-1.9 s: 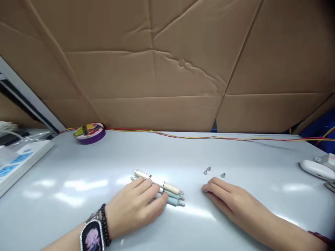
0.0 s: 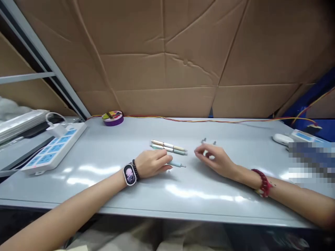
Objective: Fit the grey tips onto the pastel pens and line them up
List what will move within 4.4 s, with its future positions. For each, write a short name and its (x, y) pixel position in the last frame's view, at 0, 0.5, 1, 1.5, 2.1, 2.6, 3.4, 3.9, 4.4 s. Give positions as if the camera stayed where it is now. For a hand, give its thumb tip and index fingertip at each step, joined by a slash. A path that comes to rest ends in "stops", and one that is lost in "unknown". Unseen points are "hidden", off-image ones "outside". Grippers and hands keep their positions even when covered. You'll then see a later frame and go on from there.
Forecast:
pastel blue pen: (172, 164) (171, 158) (174, 159) (172, 154) (172, 156) (174, 158) (172, 161) (180, 160) (170, 160)
grey pen tip: hidden hidden (190, 159) (187, 155) (183, 156) (182, 158) (182, 160) (184, 159) (187, 159)
left hand: (172, 167)/(169, 162) (171, 161)/(167, 159) (172, 163)/(174, 157) (167, 158)/(172, 153) (171, 159)/(177, 155) (171, 159)/(176, 156) (172, 163)/(176, 160) (172, 162)/(177, 160) (164, 152)/(162, 151)
right hand: (199, 155)/(196, 156) (194, 163)/(191, 166) (191, 161)/(190, 162) (190, 155)/(187, 155) (186, 156)/(182, 156) (184, 158)/(180, 157) (183, 159)/(189, 167) (185, 155)/(198, 167) (206, 144)/(206, 148)

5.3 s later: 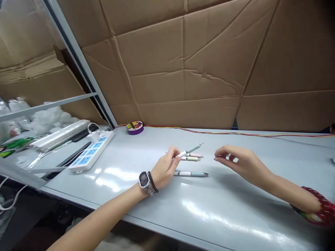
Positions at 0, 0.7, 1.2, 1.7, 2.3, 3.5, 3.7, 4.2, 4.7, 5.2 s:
pastel green pen: (183, 153) (191, 167) (191, 171) (192, 172) (194, 168) (195, 164) (194, 164) (192, 168) (191, 170) (191, 174)
grey pen tip: hidden (216, 160) (213, 168) (214, 171) (212, 170) (213, 168) (212, 169) (212, 172) (211, 174) (212, 176)
left hand: (180, 156)/(181, 158) (187, 169)/(185, 172) (189, 173)/(188, 175) (188, 174)/(189, 174) (186, 173)/(194, 168) (189, 175)/(198, 173) (190, 174)/(197, 173) (189, 176)/(197, 176) (189, 175)/(194, 174) (189, 176)/(194, 177)
right hand: (217, 158)/(219, 160) (218, 166)/(215, 163) (218, 169)/(212, 168) (218, 172)/(213, 172) (216, 171)/(212, 171) (216, 171)/(212, 174) (213, 173)/(208, 171) (209, 175)/(214, 183) (211, 173)/(220, 186) (210, 175)/(224, 188)

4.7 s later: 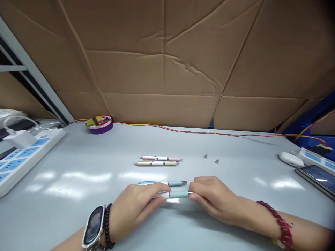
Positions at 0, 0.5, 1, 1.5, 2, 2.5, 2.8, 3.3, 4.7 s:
pastel green pen: (165, 195) (165, 199) (166, 214) (164, 202) (163, 176) stops
pastel cream pen: (157, 163) (157, 163) (157, 163) (157, 163) (157, 163) (156, 166) (158, 162) (167, 175) (167, 188)
grey pen tip: (190, 193) (191, 196) (198, 217) (196, 207) (189, 176) stops
grey pen tip: (205, 156) (205, 156) (205, 156) (205, 156) hidden hidden hidden (193, 170) (194, 183)
left hand: (164, 196)/(170, 193) (164, 199)/(170, 197) (166, 211)/(170, 216) (154, 196)/(168, 198) (145, 166)/(153, 161) (150, 168)/(150, 168) (149, 167)/(150, 168) (154, 176)/(158, 179) (162, 188)/(151, 200)
right hand: (190, 192)/(199, 204) (189, 196)/(204, 208) (198, 205)/(195, 207) (191, 202)/(199, 215) (194, 166)/(192, 165) (208, 157)/(207, 162) (201, 159)/(195, 158) (200, 174)/(196, 171) (198, 184)/(196, 185)

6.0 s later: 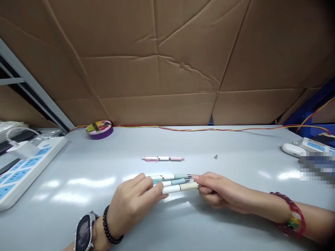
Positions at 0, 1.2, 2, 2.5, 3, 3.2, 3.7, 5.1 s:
pastel cream pen: (171, 189) (170, 187) (160, 166) stops
pastel pink pen: (163, 158) (163, 158) (163, 158) (162, 151) (161, 148) (162, 153) (165, 157) (164, 158)
grey pen tip: (216, 157) (216, 157) (198, 154) (190, 152) (188, 150) (185, 151) (186, 156) (185, 154)
left hand: (162, 192)/(162, 189) (157, 189)/(158, 187) (153, 156)/(155, 156) (161, 151)/(160, 154) (160, 149)/(159, 153) (162, 154)/(161, 158) (164, 158)/(162, 161) (163, 160)/(162, 165)
right hand: (194, 176)/(212, 191) (194, 190)/(209, 203) (212, 160)/(214, 164) (188, 155)/(191, 157) (189, 153)/(188, 152) (189, 153)/(187, 152) (189, 159)/(187, 158) (185, 155)/(187, 161)

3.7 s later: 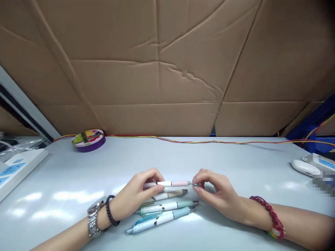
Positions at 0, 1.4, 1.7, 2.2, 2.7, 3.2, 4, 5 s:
pastel pink pen: (166, 183) (164, 187) (164, 188) (164, 189) (166, 191) (165, 192) (165, 189) (167, 196)
grey pen tip: (195, 184) (192, 181) (191, 182) (190, 183) (193, 187) (191, 187) (189, 182) (192, 191)
left hand: (165, 184)/(163, 187) (165, 188)/(162, 193) (165, 189)/(163, 193) (165, 188)/(164, 192) (166, 193)/(165, 195) (167, 190)/(165, 195) (166, 189)/(164, 193) (169, 194)/(165, 197)
right hand: (197, 187)/(195, 186) (192, 180)/(193, 187) (191, 182)/(195, 189) (190, 184)/(191, 186) (190, 187)/(190, 188) (190, 186)/(194, 192) (190, 179)/(195, 189) (193, 191)/(199, 202)

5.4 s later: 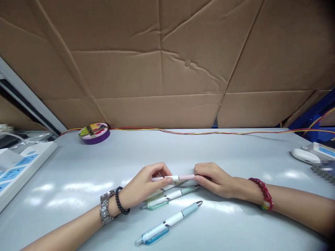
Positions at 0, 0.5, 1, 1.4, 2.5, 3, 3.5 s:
pastel blue pen: (169, 223) (169, 223) (169, 223) (169, 223) (169, 223) (226, 232) outside
pastel pink pen: (173, 178) (172, 176) (173, 176) (175, 174) (280, 250) stops
grey pen tip: (196, 174) (197, 173) (197, 171) (192, 167) hidden hidden hidden
left hand: (174, 178)/(171, 182) (173, 177)/(171, 180) (167, 181)/(169, 178) (168, 191)/(174, 187) outside/(238, 202) outside outside
right hand: (194, 178)/(205, 185) (195, 175)/(197, 179) (196, 174)/(202, 182) (192, 172)/(187, 173) (259, 244)/(236, 195) outside/(258, 235) outside

